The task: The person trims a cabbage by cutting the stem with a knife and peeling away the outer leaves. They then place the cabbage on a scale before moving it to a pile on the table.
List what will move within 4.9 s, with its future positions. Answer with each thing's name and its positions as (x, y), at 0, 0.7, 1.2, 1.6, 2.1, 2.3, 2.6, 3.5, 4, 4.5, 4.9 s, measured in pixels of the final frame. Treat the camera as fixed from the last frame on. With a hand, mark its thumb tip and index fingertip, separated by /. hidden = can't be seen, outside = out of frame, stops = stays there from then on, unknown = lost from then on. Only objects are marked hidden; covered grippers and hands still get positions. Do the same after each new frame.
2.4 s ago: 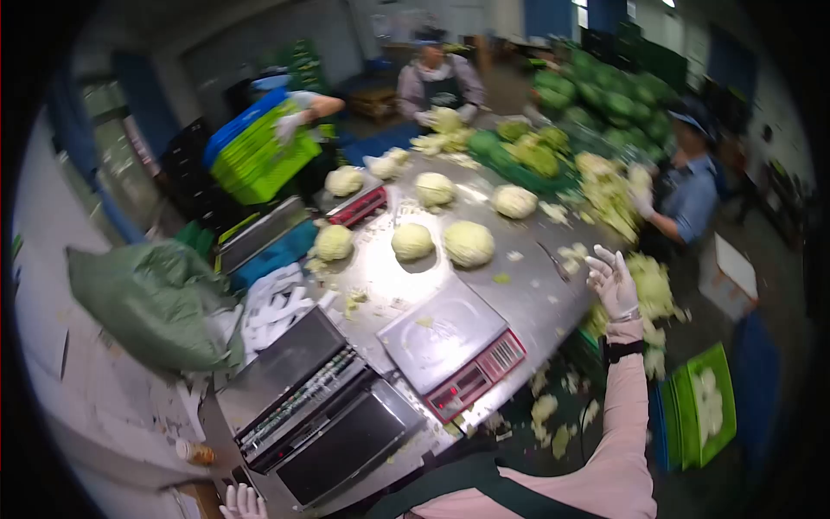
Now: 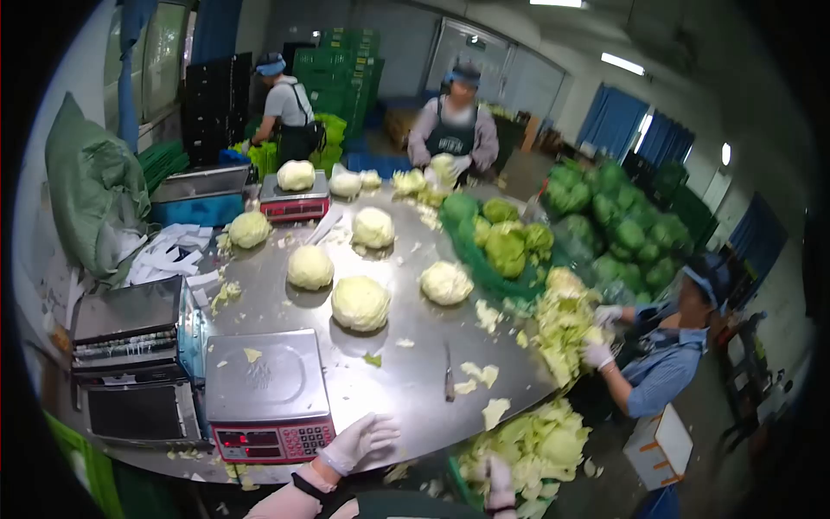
curved knife: (449, 374) (435, 375) (430, 396) (430, 396) (430, 396) (430, 396) (429, 386) (519, 453) (440, 397) stops
pale peeled cabbage: (446, 283) (446, 283) (449, 280) (455, 273) (378, 258) (361, 255) stops
pale peeled cabbage: hidden hidden hidden hidden hidden hidden hidden (532, 325) (532, 325) (451, 296) (469, 289)
left hand: (372, 415)/(391, 418) (379, 389)/(388, 391) (354, 422)/(362, 425) (351, 420)/(360, 426) (352, 421)/(360, 426) (350, 419)/(361, 426) (351, 417)/(360, 425) (390, 419)/(393, 422) (390, 397)/(392, 400) (371, 402)/(376, 406) (366, 401)/(372, 407)
right hand: (487, 454)/(483, 462) (452, 379)/(463, 350) (438, 297)/(439, 273) (462, 273)/(462, 268) (398, 252)/(385, 257) (399, 267)/(392, 277) (437, 367)/(441, 352) (522, 459)/(517, 458) (455, 405)/(453, 408) (435, 318)/(431, 290) (467, 284)/(475, 270)

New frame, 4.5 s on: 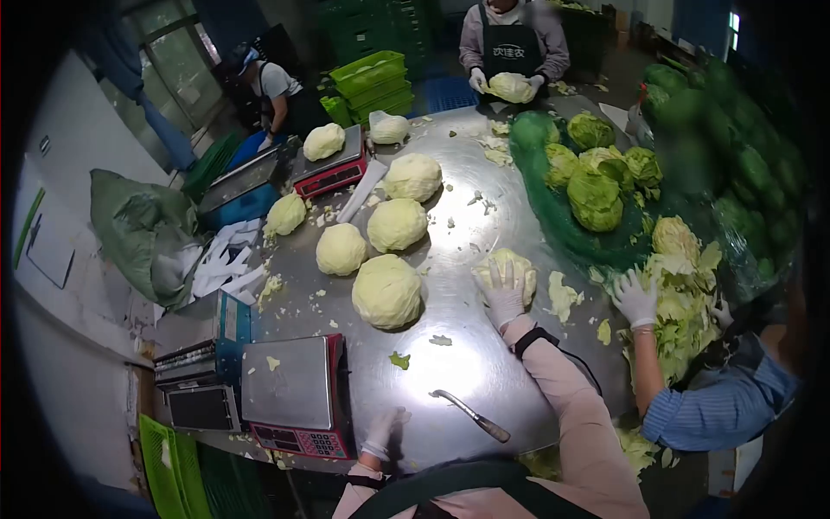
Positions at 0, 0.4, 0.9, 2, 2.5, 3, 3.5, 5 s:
curved knife: (471, 415) (471, 415) (471, 415) hidden (496, 425) (496, 430) (512, 410) (521, 289)
pale peeled cabbage: (504, 276) (533, 263) (370, 294) (311, 299) stops
left hand: (391, 409)/(401, 410) (389, 405)/(400, 409) (392, 402)/(404, 408) (391, 402)/(399, 408) (394, 398)/(401, 402) (391, 403)/(399, 406) (389, 408)/(396, 412) (376, 403)/(380, 410)
right hand: (484, 304)/(475, 271) (524, 261)/(539, 238) (390, 267)/(384, 261) (455, 420)/(472, 381) (509, 452)/(512, 435) (489, 464)/(490, 452) (509, 440)/(498, 427) (543, 303)/(546, 283)

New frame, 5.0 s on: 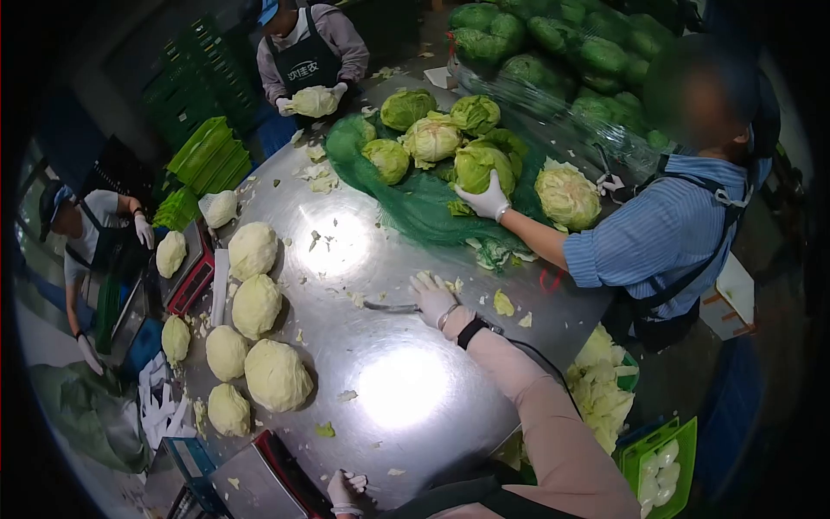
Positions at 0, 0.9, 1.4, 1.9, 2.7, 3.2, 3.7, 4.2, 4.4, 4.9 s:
curved knife: (394, 308) (486, 416) (511, 403) (451, 260) (473, 346) (527, 256) hidden hidden hidden (481, 484)
green mesh bag with cabbages: (434, 188) (434, 188) (434, 188) (434, 188) (440, 243) (450, 306) (462, 306) stops
leafy yellow-green cabbage: (385, 161) (385, 161) (385, 161) (385, 161) (385, 161) (385, 161) (446, 305) (447, 354) (447, 375) (430, 438)
left hand: (337, 471)/(345, 474) (322, 305)/(306, 292) (431, 324)/(419, 297) (421, 374)/(413, 354) (403, 303)/(402, 299) (469, 409)/(464, 399) (420, 328)/(413, 314) unknown
right hand: (423, 311)/(415, 291) (480, 436)/(484, 436) (497, 424)/(496, 431) (461, 276)/(466, 248) (467, 350)/(471, 347) (504, 296)/(495, 271) (470, 285)/(472, 269) unknown

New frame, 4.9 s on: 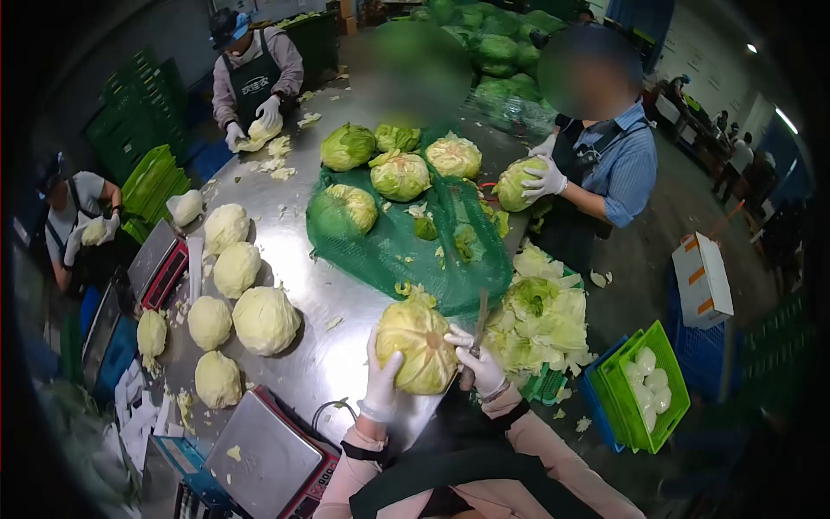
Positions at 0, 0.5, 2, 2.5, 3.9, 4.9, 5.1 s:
curved knife: (477, 335) (428, 347) (495, 290) hidden (472, 368) (478, 365) (496, 371)
leafy yellow-green cabbage: (416, 346) (389, 391) (467, 315) (471, 313) (446, 379) (441, 373) (453, 370)
left hand: (403, 354)/(379, 326) (370, 394)/(363, 380) (394, 393)/(374, 386) (446, 324)/(422, 314) (464, 379)/(413, 360) (455, 367)/(407, 344) (472, 369)/(426, 342)
right hand: (458, 350)/(448, 340) (431, 371)/(420, 358) (489, 306)/(481, 287) (505, 301)/(495, 294) (501, 378)/(500, 370) (487, 373)/(489, 365) (499, 375)/(501, 367)

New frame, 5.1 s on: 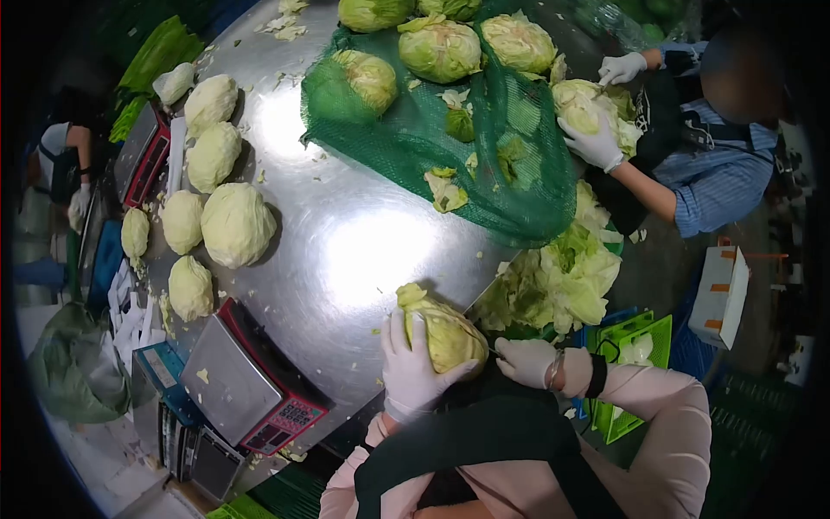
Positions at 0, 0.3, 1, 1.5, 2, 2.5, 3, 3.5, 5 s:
curved knife: (493, 353) (469, 318) (434, 291) (438, 290) (443, 290) (441, 284) (439, 277) (437, 271) (499, 245)
leafy yellow-green cabbage: (444, 337) (433, 329) (397, 334) (410, 312) (416, 315) (405, 314) (418, 315) stops
pale cabbage leaf: hidden hidden hidden hidden hidden (461, 268) (455, 210) stops
left hand: (463, 358)/(415, 313) (445, 343)/(400, 296) (377, 350)/(358, 324) (400, 337)/(362, 304) (414, 344)/(364, 309) (381, 344)/(346, 316) (412, 321)/(379, 272) (410, 319)/(360, 297) (405, 318)/(360, 287)
right hand: (495, 361)/(500, 349) (481, 333)/(487, 322) (433, 331)/(436, 299) (445, 308)/(452, 272) (457, 308)/(458, 275) (457, 261)/(455, 259) (451, 218)/(455, 216) (445, 298)/(443, 271) (499, 279)/(498, 275)

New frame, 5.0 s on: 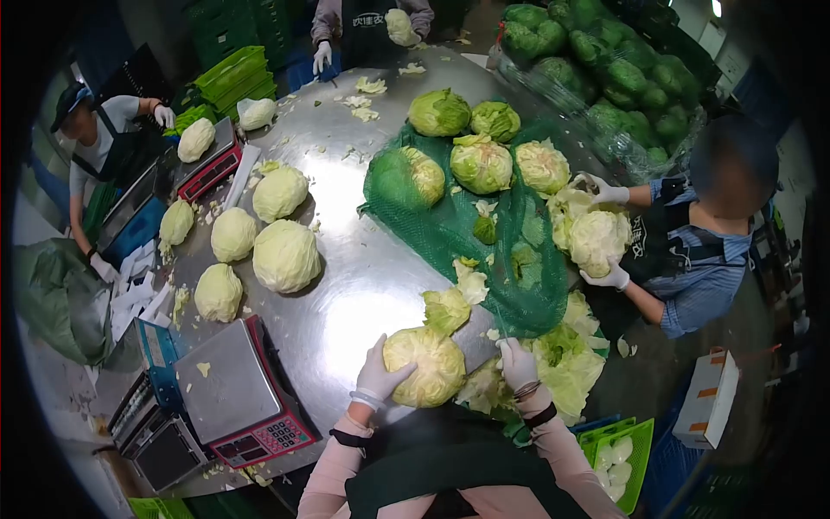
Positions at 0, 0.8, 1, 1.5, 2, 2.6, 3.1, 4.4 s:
curved knife: (501, 324) (434, 305) (452, 300) (450, 337) (448, 382) (448, 378) (453, 372) (465, 357)
light green cabbage leaf: hidden (457, 315) (453, 320) (390, 337) stops
left hand: (414, 368)/(381, 337) (408, 364)/(377, 335) (397, 370)/(374, 348) (414, 386)/(384, 334) (422, 385)/(381, 347) (425, 385)/(386, 348) (428, 380)/(388, 346) (439, 363)/(402, 337)
right hand: (496, 351)/(495, 349) (451, 327)/(452, 324) (459, 322)/(461, 319) (480, 381)/(469, 377) (459, 403)/(452, 412) (460, 403)/(457, 412) (468, 388)/(473, 388) (481, 369)/(482, 370)

